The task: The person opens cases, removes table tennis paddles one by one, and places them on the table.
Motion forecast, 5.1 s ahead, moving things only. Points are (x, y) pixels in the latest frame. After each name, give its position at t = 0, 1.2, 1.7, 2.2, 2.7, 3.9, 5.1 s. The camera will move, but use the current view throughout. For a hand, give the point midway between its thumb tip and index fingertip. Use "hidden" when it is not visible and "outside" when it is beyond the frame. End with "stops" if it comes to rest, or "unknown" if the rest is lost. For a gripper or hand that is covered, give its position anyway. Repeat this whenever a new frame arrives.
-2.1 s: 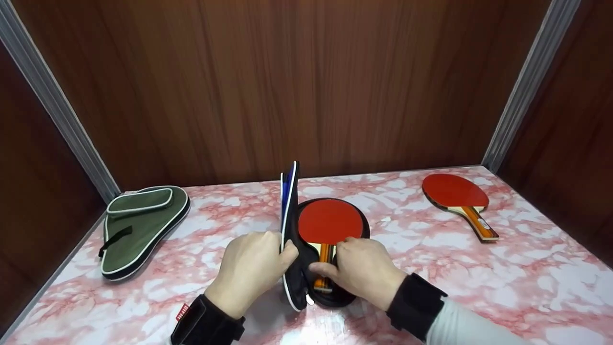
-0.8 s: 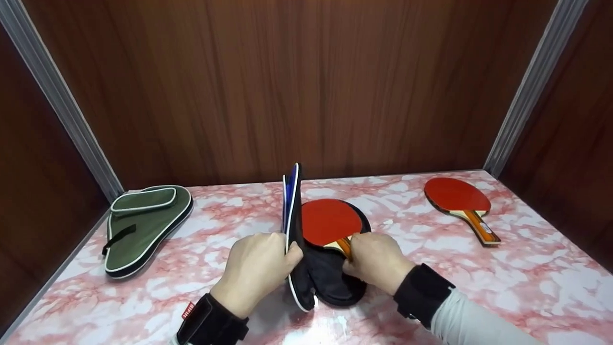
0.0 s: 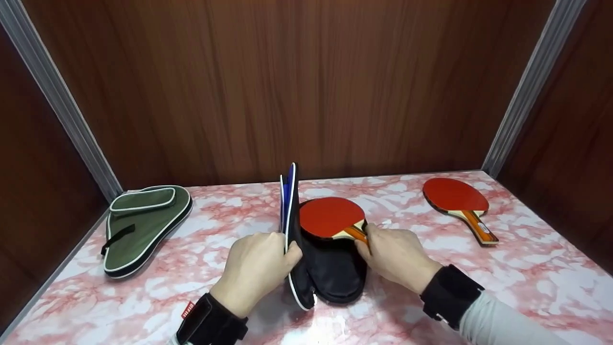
red table tennis paddle: (334, 220) (423, 190) (457, 190) (460, 192) (459, 192) (457, 192) (464, 193)
left hand: (290, 250) (289, 251) (289, 251) (290, 251) (290, 250) (304, 247) (340, 277)
right hand: (370, 240) (451, 216) (483, 219) (488, 221) (487, 223) (474, 209) (390, 222)

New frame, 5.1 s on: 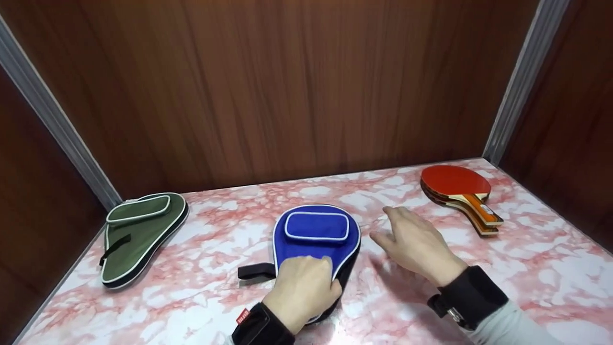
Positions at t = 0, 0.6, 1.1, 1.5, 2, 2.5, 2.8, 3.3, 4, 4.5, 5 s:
blue paddle case: (315, 248) (317, 247) (278, 228) (254, 222) (234, 219) stops
left hand: (334, 277) (333, 286) (294, 258) (271, 248) (253, 241) (247, 228) (204, 214) (159, 228) (147, 244) (146, 240) (142, 240)
right hand: (384, 218) (382, 220) (376, 221) (375, 224) (370, 228) stops

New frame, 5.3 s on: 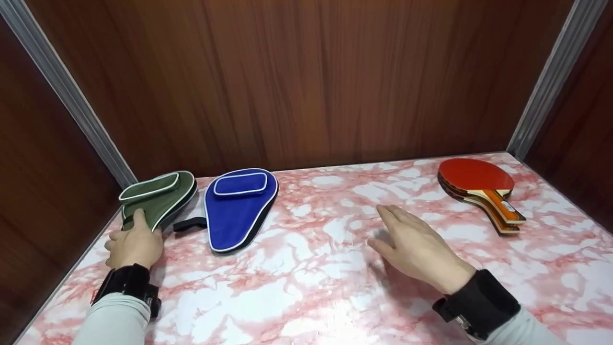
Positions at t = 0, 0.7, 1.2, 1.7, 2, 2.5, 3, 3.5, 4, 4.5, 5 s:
green paddle case: (154, 205) (225, 178) (303, 198) (340, 228) (350, 235) (353, 254) (359, 261) (353, 267) stops
left hand: (153, 216) (218, 191) (288, 209) (322, 233) (331, 243) (318, 259) (340, 264) (363, 243) (357, 254) stops
right hand: (378, 220) (381, 220) (394, 212) (398, 210) (396, 211) (391, 217) (383, 231) (393, 234) (385, 234) (395, 247) (410, 263)

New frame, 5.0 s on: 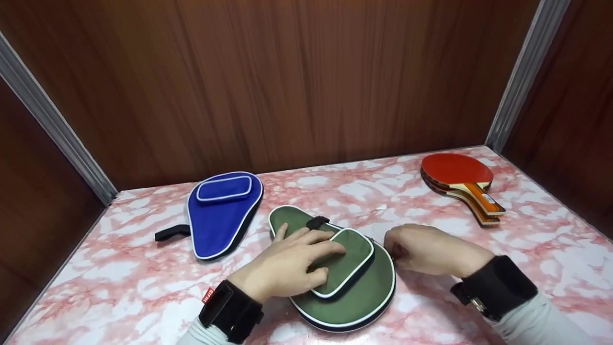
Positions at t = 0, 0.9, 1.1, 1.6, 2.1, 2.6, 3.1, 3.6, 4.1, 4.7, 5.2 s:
green paddle case: (337, 266) (336, 268) (337, 267) (336, 262) (336, 256) (337, 249) stops
left hand: (340, 255) (345, 277) unknown
right hand: (397, 259) (399, 259) (404, 262) (410, 264) (410, 261) (410, 258) (409, 247) (411, 244) (411, 251) (413, 261) (415, 266)

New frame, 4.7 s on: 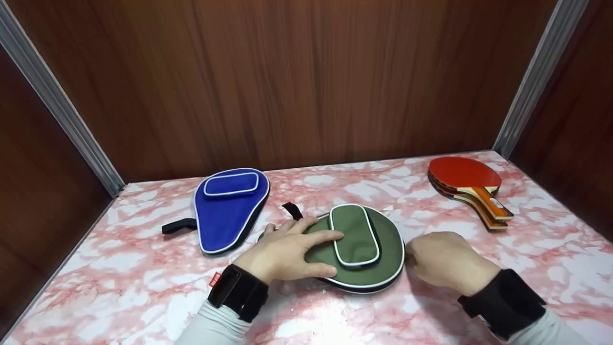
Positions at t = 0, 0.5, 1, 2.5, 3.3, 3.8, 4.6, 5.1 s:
right hand: (419, 262) (421, 268) (425, 252) (413, 265) (417, 247) (410, 252) (396, 256) (391, 249)

